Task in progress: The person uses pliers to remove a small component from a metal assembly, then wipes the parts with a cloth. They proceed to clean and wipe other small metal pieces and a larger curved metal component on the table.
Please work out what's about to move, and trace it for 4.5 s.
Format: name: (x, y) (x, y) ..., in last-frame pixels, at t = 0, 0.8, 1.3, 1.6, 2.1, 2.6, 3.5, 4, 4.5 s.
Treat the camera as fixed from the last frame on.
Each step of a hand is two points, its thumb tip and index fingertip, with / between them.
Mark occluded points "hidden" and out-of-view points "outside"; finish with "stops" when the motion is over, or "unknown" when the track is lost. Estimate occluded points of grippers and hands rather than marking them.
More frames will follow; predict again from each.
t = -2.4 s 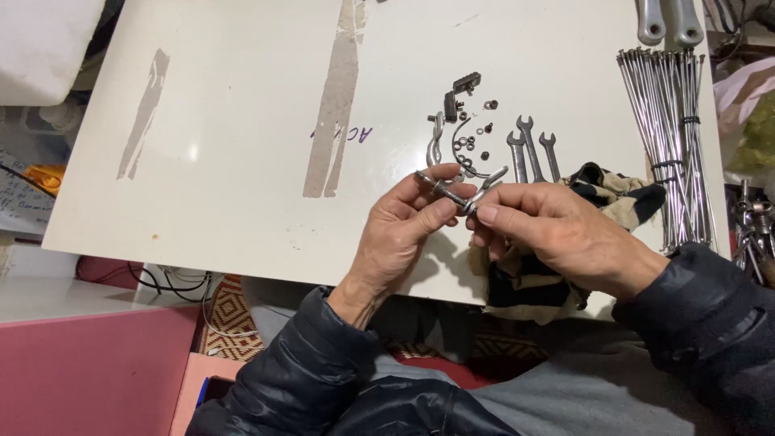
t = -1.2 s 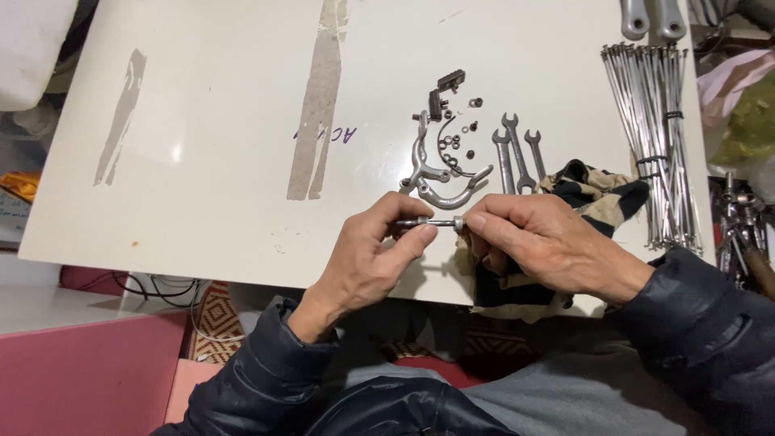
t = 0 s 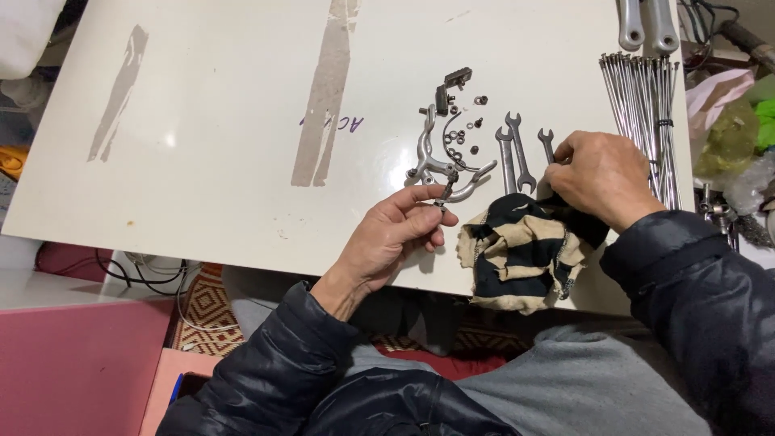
long metal pivot bolt with nut: (446, 194) (452, 197) (446, 186) (460, 177) (461, 186) (460, 191) (455, 184) (438, 176) (435, 174)
short dark open-end wrench: (549, 150) (545, 158) (548, 140) (520, 148) (544, 140) (540, 135) (529, 135) (520, 135) (520, 135)
long dark open-end wrench: (519, 153) (519, 153) (519, 153) (519, 153) (519, 153) (519, 153) (516, 141) (500, 157) (474, 175)
left hand: (433, 216)/(445, 190) (445, 223)/(448, 202) (438, 211)/(440, 190) (440, 205)/(440, 186) (449, 207)/(448, 193) (450, 205)/(450, 194) (450, 202)/(445, 186) (436, 195)/(426, 178) (436, 195)/(424, 175)
right hand: (559, 171)/(564, 162) (551, 179)/(553, 158) (550, 151)/(551, 142) (551, 172)/(549, 161) (554, 163)/(549, 148) (534, 149)/(534, 139) (526, 161)/(527, 147) (511, 177)/(476, 145) (482, 176)/(452, 154)

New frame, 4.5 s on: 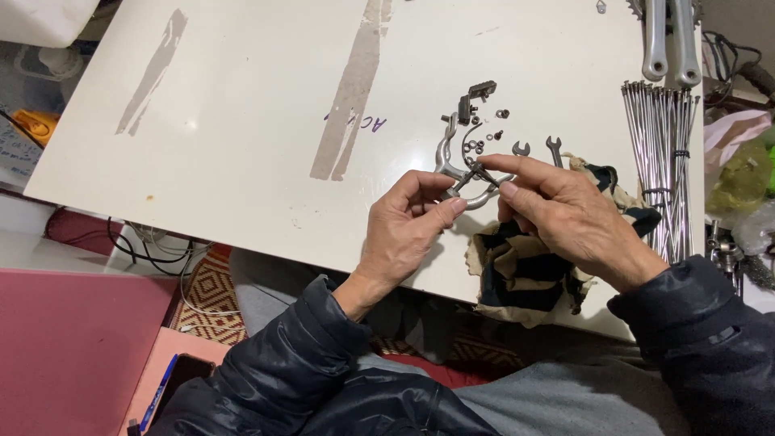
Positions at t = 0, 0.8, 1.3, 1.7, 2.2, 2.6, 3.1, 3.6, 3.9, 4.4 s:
long metal pivot bolt with nut: (463, 182) (469, 190) (475, 191) (496, 176) (516, 171) (506, 191) (496, 193) (499, 187) (505, 191) (511, 194)
black and beige striped cloth: (533, 266) (533, 266) (533, 266) (533, 266) (528, 265) (507, 250) (510, 256) (511, 265) stops
long dark open-end wrench: (499, 187) (500, 190) (505, 192) (528, 168) (552, 165) (539, 178) (521, 191) (521, 190) (533, 189) (558, 181)
left hand: (462, 201)/(451, 181) (462, 211)/(475, 208) (465, 205)/(478, 216) (485, 207)/(487, 199) (490, 248)/(486, 246) (445, 193)/(453, 198) (488, 211)/(487, 201) (484, 198)/(498, 224) (487, 191)/(509, 214) (497, 201)/(506, 208)
right hand: (509, 188)/(481, 164) (510, 195)/(481, 171) (514, 195)/(486, 169) (534, 171)/(515, 145) (556, 170)/(540, 142) (547, 184)/(527, 161) (530, 196)/(512, 175) (527, 199)/(510, 178) (538, 197)/(521, 176) (536, 178)/(532, 174)

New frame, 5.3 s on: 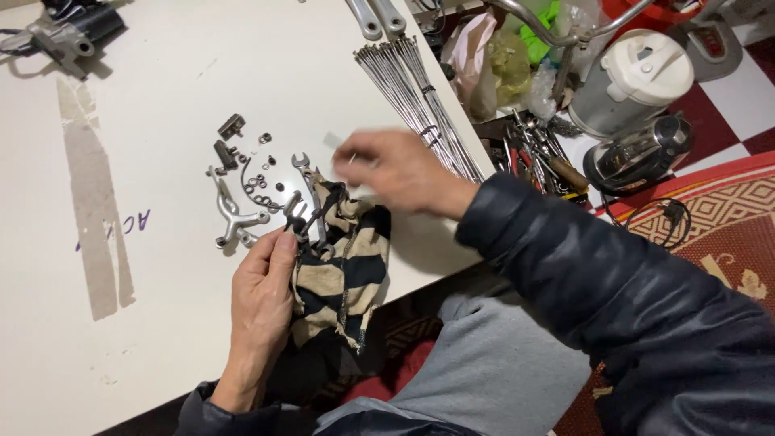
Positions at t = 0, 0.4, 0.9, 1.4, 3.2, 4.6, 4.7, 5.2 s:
long metal pivot bolt with nut: (294, 218) (309, 222) (302, 221) (297, 228) (248, 260) (216, 279) (217, 279) (219, 284)
black and beige striped cloth: (341, 269) (347, 258) (348, 241) (351, 245) (303, 286) (298, 312) stops
long dark open-end wrench: (343, 150) (550, 81) hidden hidden hidden hidden hidden hidden
red-handled pliers: (518, 163) (518, 163) (518, 163) (514, 144) hidden (340, 258) stops
left hand: (287, 236)/(303, 231) (288, 242)/(291, 224) (297, 243)/(285, 223) (294, 257)/(287, 231) (249, 287)/(238, 278) (202, 298)/(228, 285) (205, 298)/(228, 286) (218, 303)/(222, 298)
right hand: (332, 172)/(334, 165) (534, 91)/(531, 101) (517, 154)/(527, 154) (508, 153)/(522, 156) unknown

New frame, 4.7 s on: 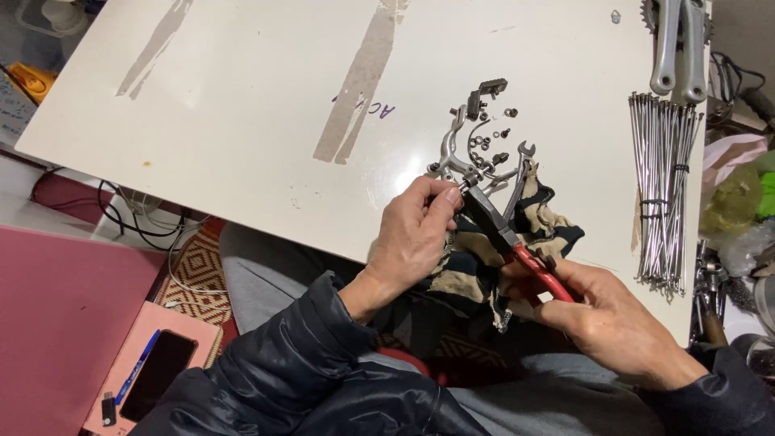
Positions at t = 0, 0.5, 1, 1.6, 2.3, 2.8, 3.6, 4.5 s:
long metal pivot bolt with nut: (465, 188) (467, 193) (486, 200) (501, 185) (512, 174) (502, 153) (540, 185) (522, 169)
long dark open-end wrench: hidden hidden hidden hidden hidden hidden (611, 188) (562, 202)
red-handled pliers: (515, 248) (515, 250) (512, 249) (523, 238) (525, 232) (507, 221) (501, 242) (478, 232)
left hand: (451, 195)/(461, 199) (455, 205)/(457, 204) (462, 218)/(460, 216) (518, 241)/(500, 230) (549, 247)/(549, 264) (523, 228)/(536, 261) (519, 246)/(505, 253) (502, 228)/(496, 252)
right hand: (552, 311)/(509, 279) (541, 313)/(510, 285) (530, 309)/(511, 294) (521, 291)/(532, 295) (531, 286)/(541, 267) (521, 280)/(534, 251) (588, 193)/(571, 212) (569, 207)/(536, 195)

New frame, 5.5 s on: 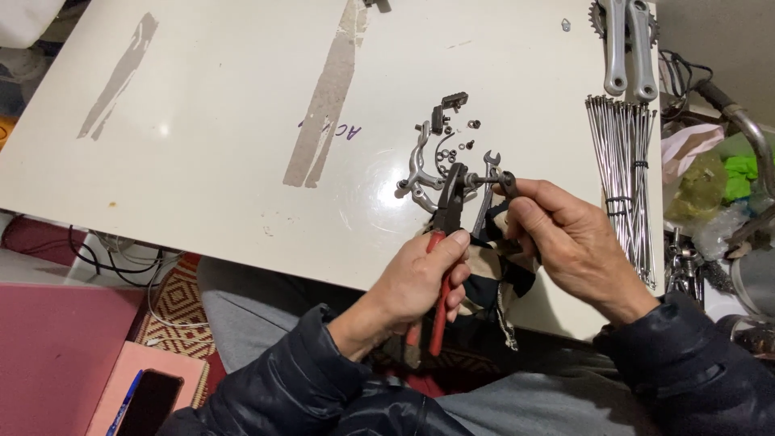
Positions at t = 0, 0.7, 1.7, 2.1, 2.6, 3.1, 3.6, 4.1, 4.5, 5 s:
long metal pivot bolt with nut: (478, 179) (478, 179) (474, 178) (479, 181) (508, 211) (478, 194) (419, 155) (460, 193) (438, 178) (410, 159)
long dark open-end wrench: (512, 200) (510, 203) (514, 232) (523, 220) (568, 196) (505, 178) (456, 190) (509, 155) (491, 171) (470, 191)
red-handled pliers: (441, 242) (439, 243) (443, 243) (445, 245) (451, 258) (434, 244) (397, 222) (405, 243) (392, 232) (379, 229)
left hand: (464, 235)/(463, 270) (463, 236)/(465, 269) (465, 236)/(472, 266) (468, 241)/(468, 276) (475, 264)/(462, 291) (455, 249)/(444, 280) (415, 210)/(419, 238) (430, 248)/(413, 278) (408, 232)/(406, 268) (399, 221)/(403, 245)
right hand: (518, 208)/(495, 196) (519, 206)/(493, 200) (519, 195)/(488, 202) (527, 201)/(498, 200) (593, 166)/(584, 151) (484, 107)/(484, 116) (466, 254)/(480, 210) (539, 105)/(530, 89) (397, 185)/(403, 183) (505, 250)/(497, 235)

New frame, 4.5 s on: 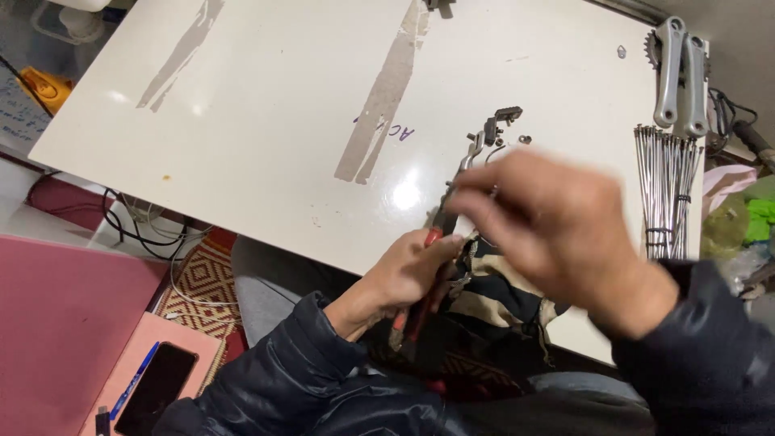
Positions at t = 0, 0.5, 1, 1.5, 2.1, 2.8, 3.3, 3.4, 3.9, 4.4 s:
long metal pivot bolt with nut: (491, 197) (467, 174) (502, 220) (467, 171) (505, 213) (459, 183) (470, 180) (470, 182) (472, 184) (486, 180)
long dark open-end wrench: (543, 197) (518, 214) (545, 185) (496, 213) (557, 189) (550, 192) (545, 193) (542, 189) (543, 203) (551, 196)
red-handled pliers: (435, 242) (424, 238) (444, 256) (422, 229) (439, 251) (420, 235) (428, 230) (428, 231) (431, 233) (412, 220)
left hand: (453, 245)/(443, 280) (445, 233)/(446, 258) (465, 265)/(449, 287) (444, 226)/(441, 251) (462, 261)/(438, 290) (442, 234)/(436, 270) (447, 233)/(432, 254) (448, 234)/(436, 254) (450, 237)/(443, 253) (431, 214)/(431, 233)
right hand: (462, 199)/(467, 198) (546, 278)/(541, 262) (566, 129)/(556, 112) (489, 276)/(476, 268) (591, 157)/(592, 130) (485, 220)/(472, 208) (531, 190)/(512, 208) (519, 186)/(497, 209) (500, 205)/(495, 199) (519, 195)/(512, 196)

